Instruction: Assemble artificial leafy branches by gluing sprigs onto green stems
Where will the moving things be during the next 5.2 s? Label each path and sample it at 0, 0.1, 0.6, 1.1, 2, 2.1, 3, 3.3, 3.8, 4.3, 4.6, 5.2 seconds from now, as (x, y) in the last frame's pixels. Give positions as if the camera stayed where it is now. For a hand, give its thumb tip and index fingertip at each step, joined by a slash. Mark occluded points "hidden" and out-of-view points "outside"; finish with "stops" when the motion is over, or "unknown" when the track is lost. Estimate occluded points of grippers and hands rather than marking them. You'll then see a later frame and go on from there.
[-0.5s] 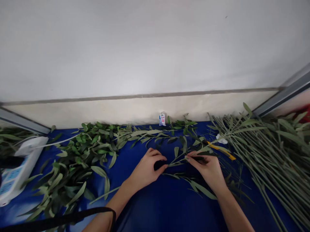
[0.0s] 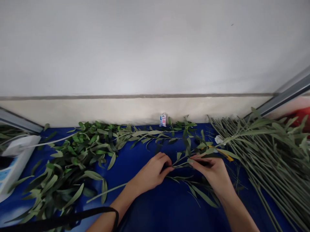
long green branching stem: (170, 171) (172, 169) (174, 167) (173, 170) (170, 171) (170, 171) (153, 169) stops
olive leaf sprig: (225, 143) (228, 143) (236, 166) (241, 165) (228, 164) (208, 162) (225, 148) stops
olive leaf sprig: (144, 135) (144, 135) (144, 135) (144, 135) (144, 135) (144, 135) (144, 135) (140, 137) (138, 132) (145, 143) (148, 133) (193, 53)
left hand: (172, 168)/(171, 169) (173, 166)/(172, 167) (174, 162)/(175, 163) (174, 167)/(174, 168) (172, 168)/(173, 168) (174, 169)/(173, 167) (155, 150)/(158, 149) (154, 153)/(159, 151) (148, 142)/(151, 137) (148, 141)/(152, 133) (150, 139)/(153, 135) (159, 125)/(163, 117)
right hand: (189, 160)/(190, 160) (191, 159)/(193, 159) (198, 163)/(197, 167) (230, 173)/(233, 188) (216, 173)/(202, 167) (217, 160)/(208, 156) (174, 129)/(174, 130) (164, 136)/(163, 139) (170, 132)/(165, 135) (172, 134)/(168, 136) (175, 131)/(173, 134) (167, 103)/(168, 104)

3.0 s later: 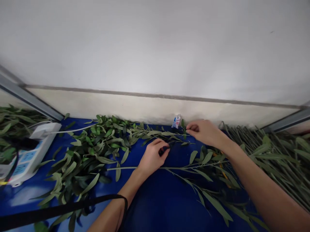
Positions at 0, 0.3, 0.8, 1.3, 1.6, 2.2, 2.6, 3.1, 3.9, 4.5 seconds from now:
olive leaf sprig: (155, 133) (153, 134) (155, 129) (160, 141) (164, 131) (222, 57) (215, 57) (212, 60) stops
left hand: (168, 149)/(171, 149) (167, 152)/(172, 151) (164, 140)/(166, 136) (165, 139)/(168, 132) (167, 137)/(169, 134) (173, 125)/(179, 118) (174, 127)/(181, 120) (175, 127)/(181, 120) (174, 128)/(180, 125) (174, 130)/(181, 124)
right hand: (188, 130)/(187, 132) (176, 137)/(175, 140) (186, 133)/(180, 135) (187, 136)/(182, 137) (190, 133)/(188, 135) (186, 104)/(186, 105) (183, 104)/(183, 104) (182, 106)/(184, 107) stops

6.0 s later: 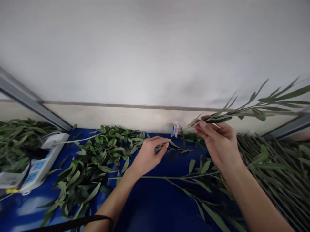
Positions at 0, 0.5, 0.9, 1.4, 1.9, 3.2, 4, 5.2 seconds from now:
long green branching stem: (166, 178) (166, 178) (166, 178) (166, 178) (166, 178) (177, 174) (168, 164) (166, 168)
olive leaf sprig: (249, 168) (249, 168) (249, 168) (249, 168) (249, 168) (253, 190) (242, 139) (245, 147)
olive leaf sprig: (247, 110) (160, 130) (169, 138) (176, 150) (286, 114) outside outside (288, 164)
left hand: (167, 144)/(173, 141) (158, 143)/(161, 138) (162, 146)/(167, 143) (167, 152)/(170, 135) (185, 165)/(188, 169) (193, 168)/(188, 169) (186, 157)/(184, 157) (185, 162)/(183, 157)
right hand: (200, 124)/(202, 122) (202, 146)/(189, 142) (214, 140)/(197, 133) (216, 141)/(200, 133) (226, 133)/(227, 134) (298, 144)/outside (258, 154)/(259, 157) (237, 160)/(237, 158)

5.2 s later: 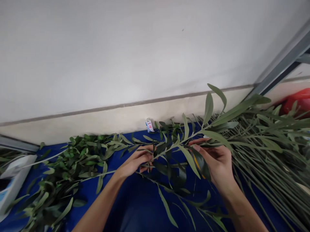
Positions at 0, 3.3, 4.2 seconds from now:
long green branching stem: (143, 167) (149, 168) (160, 170)
olive leaf sprig: (201, 131) (201, 150) (198, 166)
olive leaf sprig: (232, 140) (235, 156) (224, 164)
left hand: (154, 158)/(156, 153) (164, 160)/(160, 165) (169, 167)/(168, 170)
right hand: (194, 146)/(195, 144) (202, 153)/(205, 151) unknown

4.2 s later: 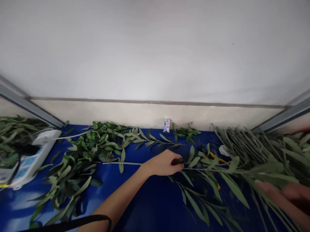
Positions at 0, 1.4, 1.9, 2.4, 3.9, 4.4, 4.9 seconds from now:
long green branching stem: (172, 169) (153, 168) stops
olive leaf sprig: (232, 171) (227, 159) stops
olive leaf sprig: (264, 174) (209, 173) (209, 173) (209, 173) hidden hidden hidden
olive leaf sprig: (148, 140) (148, 140) (148, 140) (142, 141) (222, 81) (212, 82) (196, 79)
left hand: (185, 167)/(182, 170) (146, 153)/(147, 160) (146, 153)/(147, 160) (147, 156)/(146, 164) (169, 136)/(172, 125) stops

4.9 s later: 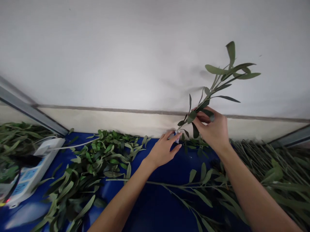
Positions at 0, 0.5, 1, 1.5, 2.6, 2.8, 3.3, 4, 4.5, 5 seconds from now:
long green branching stem: (163, 184) (163, 184) (163, 184) (163, 184) (185, 188) (183, 188) (183, 181) (180, 171) stops
olive leaf sprig: (257, 184) (257, 184) (257, 184) (257, 184) (262, 189) (262, 187) (243, 159) (247, 159) (241, 158) (242, 159)
olive leaf sprig: (214, 90) (231, 88) (255, 95) (241, 99) outside outside outside outside outside outside
left hand: (181, 147)/(184, 134) (182, 147)/(184, 135) (173, 159)/(176, 153) (180, 151)/(183, 136) (197, 199)/(197, 185) (193, 195)/(196, 189) (197, 176)/(191, 184) (194, 174)/(192, 172) (188, 173)/(189, 169) (187, 173)/(190, 168)
right hand: (194, 116)/(194, 115) (201, 112)/(203, 110) (213, 110)/(218, 110) (204, 118)/(209, 116) outside outside outside outside (304, 181)/(303, 179) (300, 180)/(298, 176)

